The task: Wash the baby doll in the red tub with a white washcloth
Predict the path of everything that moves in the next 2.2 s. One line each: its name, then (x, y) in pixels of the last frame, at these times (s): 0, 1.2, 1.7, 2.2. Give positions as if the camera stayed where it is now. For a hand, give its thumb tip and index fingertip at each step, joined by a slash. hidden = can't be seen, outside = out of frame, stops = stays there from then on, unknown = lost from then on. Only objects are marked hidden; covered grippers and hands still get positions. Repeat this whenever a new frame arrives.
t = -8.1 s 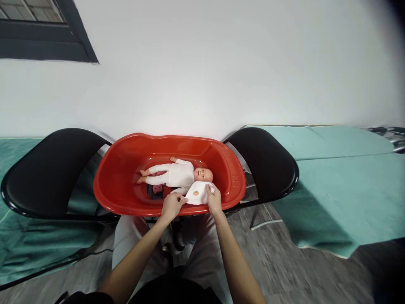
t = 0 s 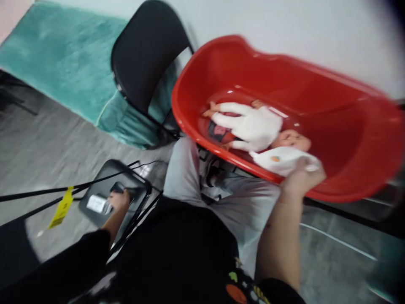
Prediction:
white washcloth: (285, 160) (307, 142) (306, 154) hidden
left hand: (127, 189)/(121, 190) (271, 166)/(265, 166) (268, 165)/(265, 166) (270, 166)/(268, 166)
right hand: (302, 158)/(298, 157) (298, 141)/(308, 136) (323, 137)/(306, 138) unknown

